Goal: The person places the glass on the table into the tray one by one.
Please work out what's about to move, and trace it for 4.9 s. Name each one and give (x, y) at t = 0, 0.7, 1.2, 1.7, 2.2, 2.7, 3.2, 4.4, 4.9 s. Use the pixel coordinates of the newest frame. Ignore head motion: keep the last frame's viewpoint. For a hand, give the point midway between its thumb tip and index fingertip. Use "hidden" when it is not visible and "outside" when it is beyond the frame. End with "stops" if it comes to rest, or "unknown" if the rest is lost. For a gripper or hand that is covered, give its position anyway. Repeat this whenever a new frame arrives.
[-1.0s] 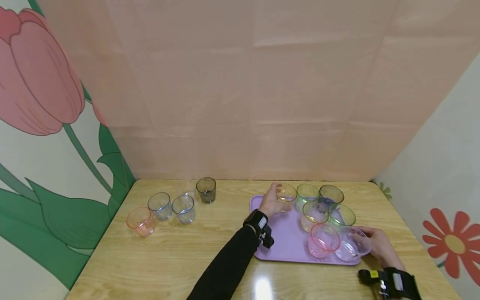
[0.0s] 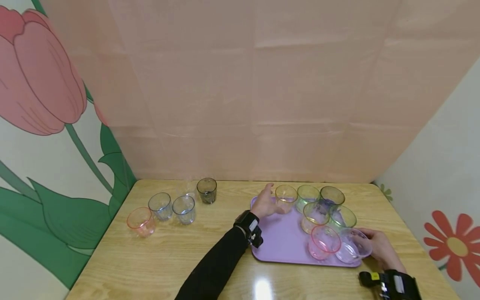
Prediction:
blue tinted glass: (185, 209) (185, 209) (185, 209) (185, 209) (185, 209) (185, 209) (185, 209) (192, 209) (206, 207)
left hand: (291, 197) (276, 199) (258, 201) (238, 205) (225, 201) (206, 198) (201, 203) (206, 204) (222, 202)

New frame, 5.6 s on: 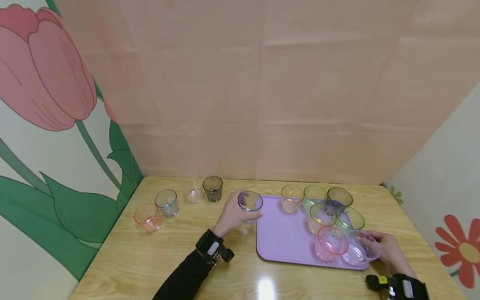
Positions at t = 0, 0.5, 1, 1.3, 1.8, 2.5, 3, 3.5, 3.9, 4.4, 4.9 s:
blue tinted glass: (250, 207) (271, 211) (286, 212) (292, 214) (294, 218) stops
left hand: (268, 205) (289, 210) (303, 212) (308, 214) (311, 218) (310, 219) (308, 220) (308, 220) (302, 221) (285, 217) (272, 212)

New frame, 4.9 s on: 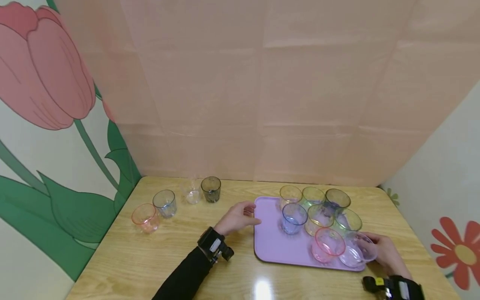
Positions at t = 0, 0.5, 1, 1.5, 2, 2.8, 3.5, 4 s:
dark smoky gray glass: (211, 189) (211, 189) (211, 189) (211, 189) (215, 187) (216, 187) (224, 188) (232, 194)
left hand: (270, 213) (249, 205) (233, 190) (231, 182) (230, 185) (229, 186) (241, 182) (250, 190)

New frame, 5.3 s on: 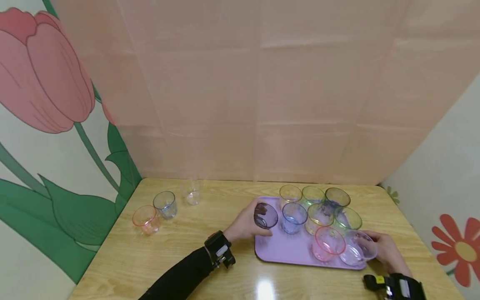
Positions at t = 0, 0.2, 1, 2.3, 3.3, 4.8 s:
dark smoky gray glass: (265, 220) (272, 226) (284, 239) (299, 242) stops
left hand: (283, 219) (289, 227) (300, 243) (308, 251) (293, 237) (234, 206)

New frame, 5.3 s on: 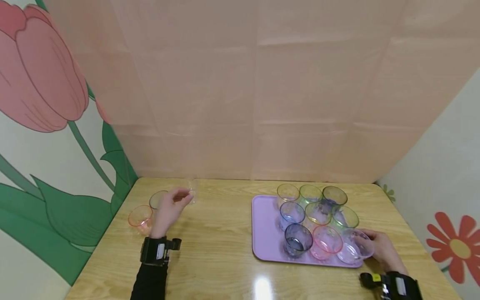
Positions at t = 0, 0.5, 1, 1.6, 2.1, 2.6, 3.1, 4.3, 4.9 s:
salmon pink tinted glass: (142, 220) (142, 220) (142, 220) (143, 218) (132, 209) (130, 198) (145, 194) (211, 193) (240, 194)
left hand: (204, 194) (173, 194) (157, 209) (153, 215) (143, 206) (144, 195) (161, 188) (230, 184) (257, 187)

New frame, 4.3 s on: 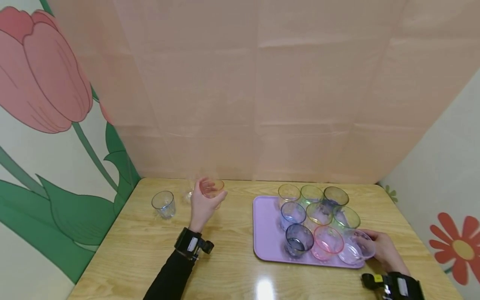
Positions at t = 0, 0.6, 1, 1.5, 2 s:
salmon pink tinted glass: (212, 193) (241, 194) (251, 197) (257, 197) (267, 197)
left hand: (231, 185) (258, 187) (270, 189) (274, 193) (282, 191)

